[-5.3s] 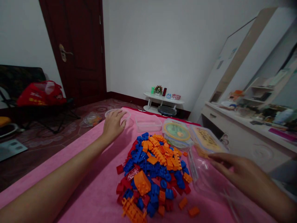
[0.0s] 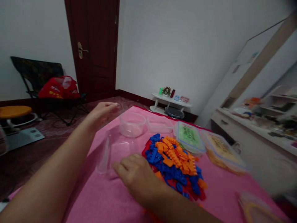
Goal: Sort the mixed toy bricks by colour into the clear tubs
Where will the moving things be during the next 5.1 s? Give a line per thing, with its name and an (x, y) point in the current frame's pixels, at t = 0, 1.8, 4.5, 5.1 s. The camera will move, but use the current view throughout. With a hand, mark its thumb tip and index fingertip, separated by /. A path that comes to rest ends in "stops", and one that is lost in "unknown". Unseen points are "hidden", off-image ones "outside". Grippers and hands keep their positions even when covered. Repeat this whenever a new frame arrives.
large clear rectangular tub: (119, 152) (117, 161) stops
clear lid with blue seal: (190, 137) (200, 112) (138, 104) (141, 106)
shallow clear tub with sticker: (189, 146) (189, 146) (182, 170) (178, 160)
green toy bricks: (189, 138) (189, 138) (177, 166) (173, 164)
left hand: (121, 104)/(122, 106) (161, 121)/(153, 107) (133, 109)/(130, 105) (134, 110)/(132, 106)
right hand: (121, 174)/(114, 170) (225, 128)/(222, 125) (220, 209)/(206, 188) (211, 188)/(205, 182)

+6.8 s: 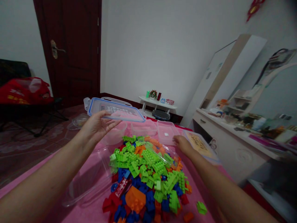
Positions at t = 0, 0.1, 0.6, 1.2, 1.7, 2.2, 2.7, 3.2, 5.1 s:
large clear rectangular tub: (88, 177) (88, 177) (88, 177) (88, 177) (88, 177) (88, 177) (81, 182) (84, 179) (84, 179)
clear lid with blue seal: (116, 110) (116, 111) (115, 109) (111, 104) (111, 101) (111, 100) (112, 101) (113, 102) hidden
clear plastic insert tray: (159, 152) (159, 152) (161, 156) (122, 159) (105, 154) (93, 173) (85, 177) (87, 176) (92, 178)
left hand: (112, 116)/(109, 112) (112, 116)/(109, 113) (109, 114)/(106, 110) (103, 108)/(103, 103) (100, 104)/(103, 97) stops
right hand: (176, 142)/(174, 141) (177, 142)/(173, 140) (168, 145)/(169, 149) (139, 153)/(140, 147) (110, 157)/(112, 142) (115, 156)/(105, 150) (101, 169)/(93, 160) (104, 162)/(102, 143) (191, 157)/(198, 147)

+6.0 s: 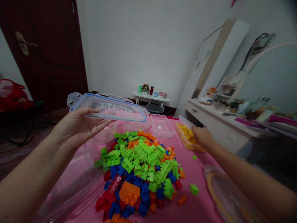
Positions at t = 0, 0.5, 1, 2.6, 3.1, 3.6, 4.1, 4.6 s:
clear lid with blue seal: (109, 108) (113, 112) (121, 119) (108, 106) (107, 108) (105, 106) (105, 106) (101, 103)
clear lid with blue seal: (188, 123) (192, 122) hidden (116, 106) (110, 106) (106, 104) (104, 104) (101, 101)
shallow clear tub with sticker: (190, 138) (190, 138) (190, 138) hidden (192, 139) (174, 135) (154, 130) (151, 129)
yellow toy bricks: (188, 134) (188, 134) (188, 134) hidden (192, 136) (173, 135) (154, 132) (144, 138)
left hand: (102, 114)/(102, 108) (105, 115)/(105, 111) (114, 114)/(117, 116) (107, 116)/(104, 107) (104, 115)/(102, 108) (103, 113)/(99, 106) (101, 112)/(97, 106) (98, 110)/(93, 103)
right hand: (196, 131)/(195, 130) (207, 127)/(201, 126) unknown

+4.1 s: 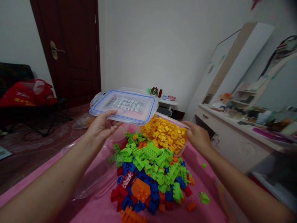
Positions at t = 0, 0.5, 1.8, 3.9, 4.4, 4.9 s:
shallow clear tub with sticker: (165, 133) (162, 131) (158, 140) (198, 138) (199, 138) (193, 139)
yellow toy bricks: (164, 134) (154, 140) (150, 146) stops
right hand: (189, 130)/(183, 122) (185, 144)/(180, 134) (188, 143)/(187, 137) (179, 140)/(178, 140) (191, 146)/(187, 141) (186, 135)/(182, 134)

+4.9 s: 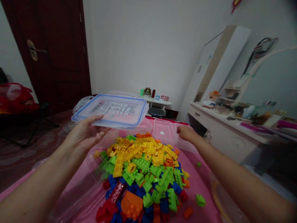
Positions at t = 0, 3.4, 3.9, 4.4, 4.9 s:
large clear rectangular tub: (77, 189) (77, 189) (77, 189) (77, 189) (74, 183)
round lid with yellow seal: (225, 203) outside hidden hidden hidden
right hand: (179, 135)/(175, 134) outside unknown

